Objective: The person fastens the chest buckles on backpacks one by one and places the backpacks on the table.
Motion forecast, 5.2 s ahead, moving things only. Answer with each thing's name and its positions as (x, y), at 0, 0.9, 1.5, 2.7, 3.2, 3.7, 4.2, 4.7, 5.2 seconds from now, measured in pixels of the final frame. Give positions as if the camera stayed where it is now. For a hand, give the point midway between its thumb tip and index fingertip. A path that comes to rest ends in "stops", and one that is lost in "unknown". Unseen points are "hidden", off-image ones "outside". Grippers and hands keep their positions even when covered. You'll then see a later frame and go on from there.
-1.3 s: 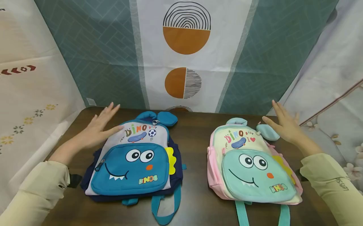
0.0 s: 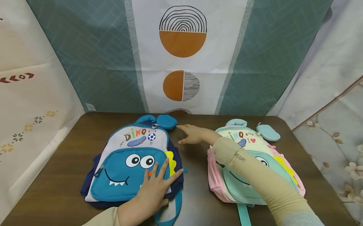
navy and teal dinosaur backpack: (134, 165) (137, 168) (140, 158) (124, 152) (126, 152) (132, 144) (149, 151) (152, 163) (154, 166)
left hand: (177, 187) (174, 180) (161, 159) (96, 165) (81, 172) (87, 145) (108, 139) (113, 147) (121, 144)
right hand: (176, 134) (160, 138) (155, 125) (154, 121) (178, 100) (175, 116) (185, 144) (186, 148) (178, 151)

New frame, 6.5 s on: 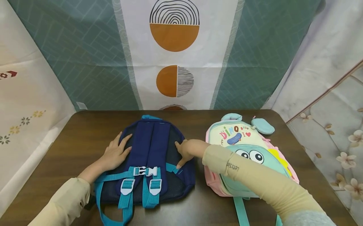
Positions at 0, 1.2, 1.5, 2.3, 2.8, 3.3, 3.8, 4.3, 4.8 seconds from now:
left hand: (130, 141) (136, 151) (145, 163) (143, 172) (144, 171) (143, 172) (142, 170) (139, 168) (139, 167)
right hand: (174, 155) (162, 145) (154, 151) (150, 171) (146, 171) (142, 171) (142, 167) stops

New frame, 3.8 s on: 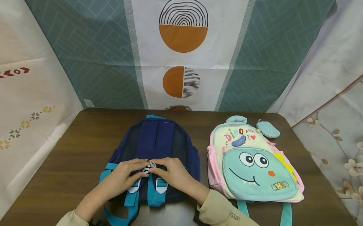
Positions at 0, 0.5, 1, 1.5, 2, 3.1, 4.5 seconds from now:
left hand: (147, 169) (144, 166) (144, 166) (142, 165) (145, 170) (135, 164) (155, 183)
right hand: (147, 166) (148, 167) (148, 167) (149, 165) (151, 167) (142, 164) (162, 176)

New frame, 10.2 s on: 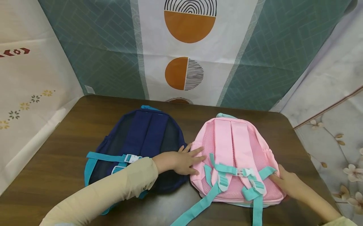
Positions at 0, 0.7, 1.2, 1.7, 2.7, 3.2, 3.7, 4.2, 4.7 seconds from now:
left hand: (202, 166) (216, 162) (236, 167) (234, 177) (236, 164) (236, 167) stops
right hand: (269, 170) (268, 163) (251, 172) (247, 173) (237, 174) (243, 170) (239, 167) stops

